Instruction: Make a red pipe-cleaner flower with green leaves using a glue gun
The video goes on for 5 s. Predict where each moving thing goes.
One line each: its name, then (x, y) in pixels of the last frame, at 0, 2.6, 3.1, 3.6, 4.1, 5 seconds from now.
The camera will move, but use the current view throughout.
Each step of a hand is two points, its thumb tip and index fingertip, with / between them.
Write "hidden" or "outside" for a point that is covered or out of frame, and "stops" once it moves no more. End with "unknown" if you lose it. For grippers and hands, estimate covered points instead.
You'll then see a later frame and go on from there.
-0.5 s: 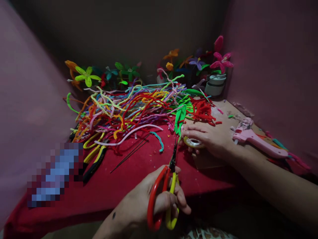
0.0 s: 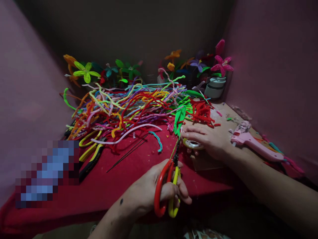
red and yellow handled scissors: (170, 178) (108, 156) stops
yellow tape roll: (193, 143) (194, 144) (194, 144) (194, 145) (197, 139) (201, 142)
thin green flower stem: (175, 148) (175, 148) (176, 143) (177, 138) (178, 133) (186, 137)
left hand: (179, 192)/(182, 177) (148, 148)/(152, 141) (184, 143)/(182, 144) (183, 142)/(181, 143) (174, 133)/(177, 133) (188, 145)/(187, 147)
right hand: (182, 136)/(183, 140) (187, 136)/(179, 136) (186, 134)/(177, 135) (186, 136)/(182, 142) (189, 135)/(186, 139) (192, 142)/(187, 140)

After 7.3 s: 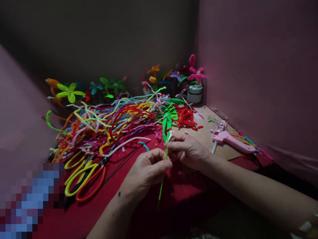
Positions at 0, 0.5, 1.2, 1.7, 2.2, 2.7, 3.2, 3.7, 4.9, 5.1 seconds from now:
thin green flower stem: (164, 167) (165, 169) (155, 130) (147, 124) (158, 127) (155, 123) (154, 125) (159, 129) (162, 130) (162, 130)
red pipe-cleaner petal: hidden hidden hidden hidden (170, 128) (172, 124) (177, 125) (171, 123) (173, 127) (173, 127)
left hand: (171, 161)/(165, 167) (168, 167)/(159, 177) (162, 116)/(161, 119) (156, 122)/(156, 123) (170, 129)/(166, 132) (165, 125)/(164, 131) (165, 129)/(164, 133) (171, 131)/(167, 135) (174, 133)/(171, 137) (173, 133)/(170, 136)
right hand: (166, 147)/(171, 149) (162, 155)/(165, 155) (179, 110)/(174, 108) (185, 120)/(184, 122) (170, 130)/(167, 126) (178, 119)/(177, 118) (182, 121)/(179, 117) (172, 127)/(176, 131) (174, 125)/(177, 127) (174, 125)/(177, 125)

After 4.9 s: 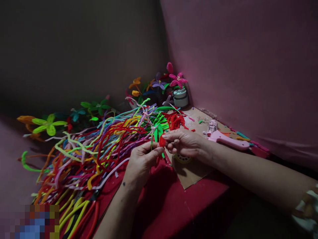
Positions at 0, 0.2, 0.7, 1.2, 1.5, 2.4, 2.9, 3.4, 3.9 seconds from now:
red pipe-cleaner petal: (162, 141) (162, 141) (162, 138) (164, 141) (165, 139) (164, 134) (158, 133) stops
pink glue gun: (220, 137) (220, 137) (220, 137) (220, 137) (220, 137) (217, 136) (226, 141) (211, 145) (196, 149)
left hand: (164, 148)/(162, 152) (163, 148)/(161, 151) (161, 146)/(159, 150) (165, 148)/(164, 150) (165, 148)/(165, 148) (166, 149)/(164, 147) (160, 146)/(160, 144) stops
right hand: (163, 139)/(166, 140) (163, 138)/(166, 138) (165, 142)/(162, 134) (165, 137)/(167, 138) (166, 136)/(169, 136) (223, 140)/(217, 124) (223, 150)/(209, 145) unknown

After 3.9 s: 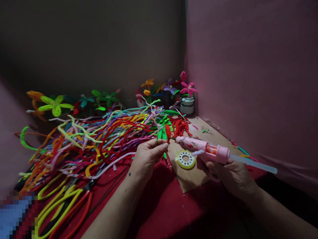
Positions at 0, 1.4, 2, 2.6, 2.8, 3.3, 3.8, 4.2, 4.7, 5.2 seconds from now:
thin green flower stem: (158, 141) (158, 141) (158, 141) (158, 140) (158, 140) (157, 141) (157, 141) (151, 139) (150, 138) (156, 140)
red pipe-cleaner petal: (168, 133) (169, 133) (169, 133) (169, 133) (169, 133) (169, 134) (169, 134) (163, 131) (162, 131) (170, 132)
pink glue gun: (208, 151) (210, 153) (207, 153) (207, 152) (209, 153) (209, 152) (206, 152) (206, 148) (211, 141) (217, 144)
left hand: (169, 145)/(168, 145) (170, 145)/(169, 146) (170, 145)/(169, 146) (170, 145)/(168, 145) (169, 145)/(168, 146) (169, 146)/(168, 146) (170, 145)/(168, 145) (164, 142)/(162, 143) (163, 141)/(160, 141) (169, 145)/(168, 144)
right hand: (203, 162)/(191, 146) (205, 162)/(187, 143) (205, 162)/(187, 143) (206, 164)/(188, 143) (206, 165)/(188, 144) (206, 164)/(188, 144) (204, 164)/(188, 145) (201, 161)/(192, 146) (215, 144)/(212, 131) (181, 146)/(176, 142)

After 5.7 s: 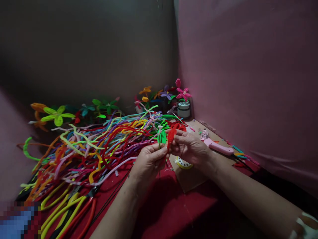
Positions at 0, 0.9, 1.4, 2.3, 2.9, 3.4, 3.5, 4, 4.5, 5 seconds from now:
thin green flower stem: (160, 146) (165, 142) (166, 144) (167, 144) (165, 141) (167, 141) (167, 141) (167, 142) hidden hidden
left hand: (170, 148)/(171, 151) (168, 143)/(170, 142) (169, 145)/(168, 145) (169, 145)/(170, 146) (164, 142)/(166, 143) (166, 142)/(167, 145) (165, 143)/(166, 144) (167, 143)/(168, 146) (169, 146)/(170, 144) (168, 148)/(170, 144)
right hand: (175, 138)/(170, 133) (177, 133)/(177, 134) (176, 134)/(178, 135) (175, 135)/(176, 135) (175, 136)/(176, 136) (174, 136)/(175, 137) stops

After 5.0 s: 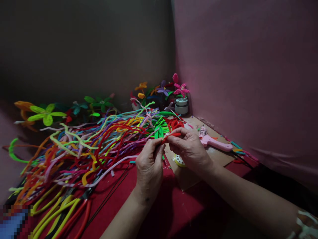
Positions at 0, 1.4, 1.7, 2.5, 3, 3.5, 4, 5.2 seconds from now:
thin green flower stem: hidden hidden (152, 156) (152, 163) (159, 165) (163, 165) (156, 164) (124, 157)
red pipe-cleaner petal: (171, 136) (170, 143) (149, 133) (147, 132) (153, 137) (160, 140) (156, 139) (112, 133)
red pipe-cleaner petal: hidden hidden hidden hidden (172, 133) (170, 136) (167, 132) (124, 126)
pink glue gun: (210, 141) (210, 141) (210, 141) (210, 141) (210, 141) (210, 141) (210, 141) (162, 120)
left hand: (165, 146)/(166, 142) (163, 145)/(166, 144) (155, 138)/(155, 140) (154, 139)/(154, 141) (162, 143)/(165, 144) (168, 145)/(168, 147) (163, 143)/(162, 145) (120, 138)/(124, 138)
right hand: (169, 138)/(172, 137) (169, 147)/(169, 145) (186, 129)/(186, 127) (181, 126)/(178, 127) (178, 126)/(174, 129) (175, 134)/(171, 135) (201, 122)/(194, 119) (162, 125)/(156, 122)

